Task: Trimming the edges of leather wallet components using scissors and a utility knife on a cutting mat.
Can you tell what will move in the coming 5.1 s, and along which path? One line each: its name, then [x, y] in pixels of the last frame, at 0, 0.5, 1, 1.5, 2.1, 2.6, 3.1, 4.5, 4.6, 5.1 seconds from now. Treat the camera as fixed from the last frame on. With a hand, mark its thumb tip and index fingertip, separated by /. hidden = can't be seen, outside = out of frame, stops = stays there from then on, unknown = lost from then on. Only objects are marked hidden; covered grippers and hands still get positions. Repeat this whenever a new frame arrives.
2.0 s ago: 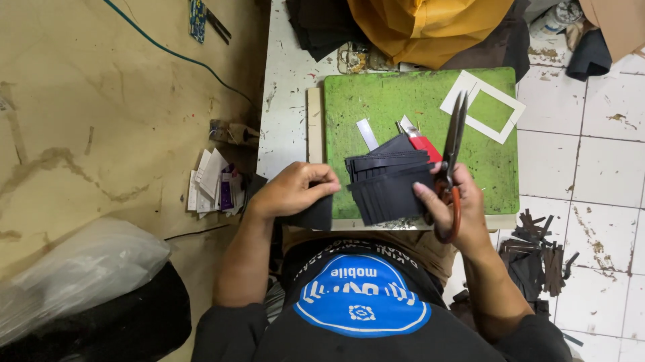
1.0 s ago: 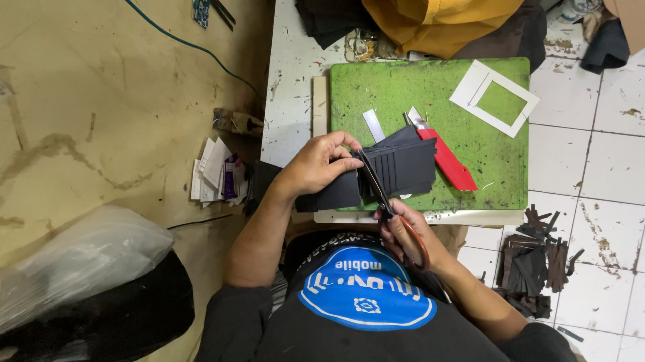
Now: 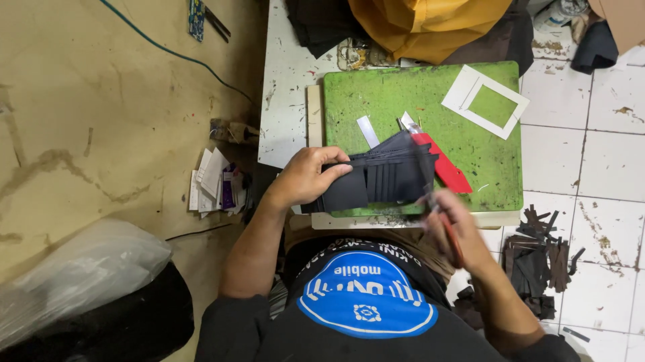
large scissors with reddish-brown handles: [432, 201] [397, 208] [490, 171] [400, 212] [458, 188] [470, 167] [453, 165] [398, 206] [404, 198] [487, 176]
black leather card-slot panel: [341, 191] [344, 193] [421, 185] [409, 177] [409, 177] hidden hidden hidden hidden hidden
black leather card-slot panel: hidden hidden [333, 198] [345, 195] [399, 214] [411, 191] [408, 187] [408, 156] stops
black leather card-slot panel: hidden hidden hidden hidden hidden [349, 213] [347, 209] [343, 194] [343, 197] [423, 203]
left hand: [345, 170]/[349, 167] [350, 177]/[353, 175] [342, 180]/[343, 179] [351, 172]/[352, 174] [372, 215]/[376, 188] [358, 183]/[358, 183] [358, 178]/[356, 177] [348, 165]/[350, 168] [350, 173]/[352, 174] [338, 196]/[341, 187]
right hand: [427, 212]/[419, 205] [406, 211]/[388, 216] [446, 181]/[472, 167] [420, 213]/[384, 222] [421, 212]/[437, 188] [434, 185]/[451, 171] [426, 183]/[445, 164] [412, 208]/[389, 217] [413, 205]/[393, 208] [437, 200]/[455, 176]

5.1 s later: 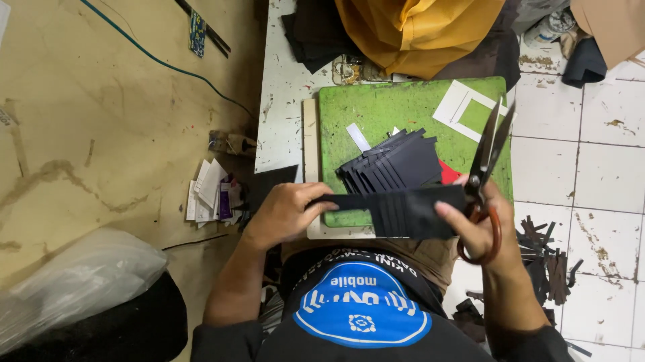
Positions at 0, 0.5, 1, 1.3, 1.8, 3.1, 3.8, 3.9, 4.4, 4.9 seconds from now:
large scissors with reddish-brown handles: [477, 187] [414, 227] [412, 207] [458, 215] [421, 220] [476, 171] [396, 215] [395, 214] [441, 194] [478, 176]
black leather card-slot panel: [414, 212] [411, 177] [411, 177] [411, 177] hidden hidden hidden hidden hidden hidden
black leather card-slot panel: hidden [355, 195] [358, 196] [410, 238] [423, 161] [423, 161] hidden hidden hidden hidden
black leather card-slot panel: hidden hidden hidden hidden [357, 194] [416, 186] [414, 162] stops
black leather card-slot panel: hidden hidden hidden hidden hidden [345, 207] [351, 198] [352, 196] [392, 216] [415, 202]
left hand: [333, 206]/[336, 196] [345, 176]/[344, 183] [348, 191]/[348, 195] [355, 245]/[371, 226] [359, 174]/[362, 175] [353, 178]/[352, 180] [352, 169]/[353, 170] [351, 168]/[351, 170] [361, 213]/[361, 203] [368, 214]/[369, 203]
right hand: [429, 210]/[446, 187] [435, 232]/[402, 234] [411, 220]/[398, 215] [415, 235]/[426, 211] [435, 232]/[410, 220] [440, 179]/[463, 161] [407, 222]/[384, 230] [403, 221]/[384, 228] [407, 213]/[420, 194] [447, 189]/[464, 175]

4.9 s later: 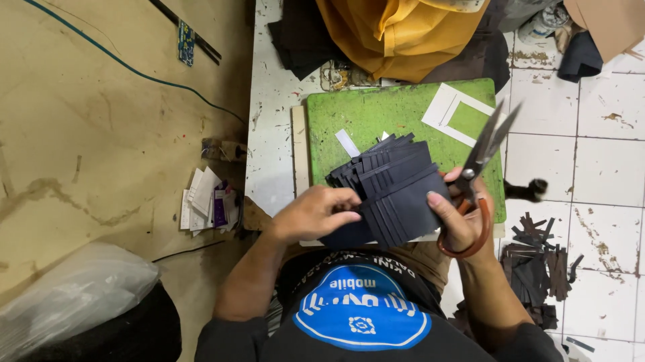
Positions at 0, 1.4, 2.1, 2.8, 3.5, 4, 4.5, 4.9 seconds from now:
large scissors with reddish-brown handles: [468, 179] [474, 177] [392, 227] [460, 135] [424, 124] [435, 122] stops
black leather card-slot panel: [405, 207] [396, 161] hidden hidden hidden hidden hidden hidden
black leather card-slot panel: [348, 234] [401, 199] [400, 179] stops
left hand: [358, 220]/[360, 209] [353, 196]/[354, 200] [351, 177]/[352, 180] [335, 173]/[344, 147] [326, 190]/[319, 171] [310, 193]/[303, 176] [305, 192]/[293, 174] [312, 191]/[300, 174]
right hand: [437, 193]/[454, 178] [434, 194]/[452, 177] [411, 228]/[377, 238] [460, 157]/[456, 131] [450, 153]/[426, 128] [343, 237]/[336, 229] [328, 237]/[323, 227] [325, 242]/[320, 234]

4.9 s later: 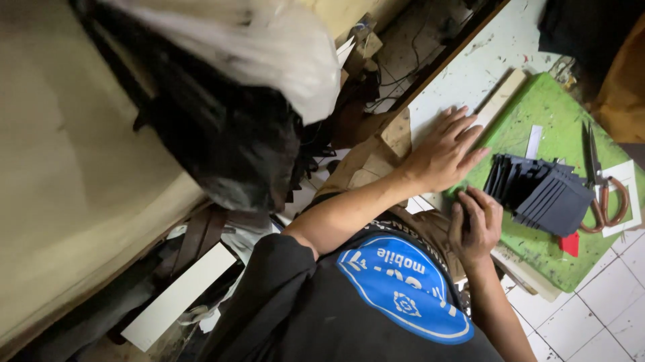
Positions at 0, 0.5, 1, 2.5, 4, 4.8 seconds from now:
left hand: [488, 153]/[482, 128] [490, 158]/[483, 133] [491, 157]/[483, 131] [495, 157]/[488, 136] [531, 179]/[538, 152] [531, 178]/[533, 155]
right hand: [457, 205]/[459, 194] [462, 209]/[466, 199] [460, 206]/[466, 197] [471, 205]/[478, 197] [500, 214]/[505, 206] [500, 216]/[506, 208]

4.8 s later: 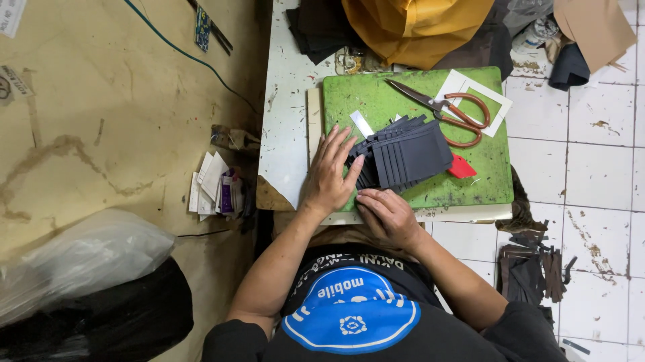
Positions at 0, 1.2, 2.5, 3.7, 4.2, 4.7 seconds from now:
left hand: [364, 158]/[357, 138] [365, 159]/[356, 138] [363, 159]/[355, 137] [351, 229]/[347, 231] [360, 242]/[354, 245] [377, 266]/[373, 265]
right hand: [358, 206]/[356, 198] [360, 206]/[358, 198] [366, 206]/[362, 200] [364, 205]/[361, 202] [366, 207]/[362, 204] [387, 281]/[382, 254]

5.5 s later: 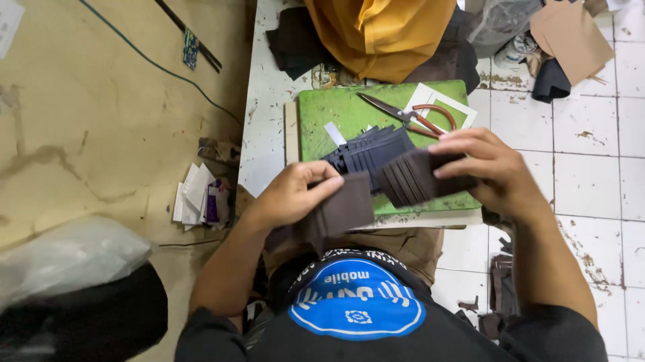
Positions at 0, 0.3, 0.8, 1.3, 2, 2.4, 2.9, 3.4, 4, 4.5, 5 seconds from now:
large scissors with reddish-brown handles: [406, 118] [406, 118] [408, 116] [419, 175] [388, 189] [409, 184] [435, 154] [389, 196] [448, 165] [399, 201] [395, 185]
brown leather card-slot panel: [423, 176] [383, 150] [383, 150] [383, 150] [383, 150] [383, 150] hidden hidden hidden hidden hidden
brown leather card-slot panel: [340, 206] [338, 186] [334, 186] [331, 185] [331, 196] [380, 228] [385, 151] [385, 151] [385, 151] hidden hidden
brown leather card-slot panel: hidden hidden hidden hidden hidden hidden [338, 190] [339, 193] [403, 215] [387, 149] [387, 149]
brown leather card-slot panel: hidden hidden hidden hidden hidden hidden hidden hidden hidden [340, 189] [350, 213]
left hand: [341, 184]/[342, 193] [336, 163]/[338, 168] [329, 166]/[331, 167] [327, 165]/[327, 168] [327, 185]/[327, 187] [337, 223]/[338, 235] [347, 161]/[347, 167] [342, 166]/[344, 171] [338, 226]/[337, 229] [343, 157]/[343, 160] [356, 182]/[353, 186]
right hand: [469, 168]/[438, 177] [447, 144]/[433, 132] [420, 135]/[419, 105] [429, 186]/[411, 170] [404, 195]/[380, 205] [383, 221]/[386, 192] [430, 165]/[425, 163] [402, 197]/[383, 216] [422, 209]/[426, 184] [418, 203]/[392, 215] [392, 212]/[381, 200]

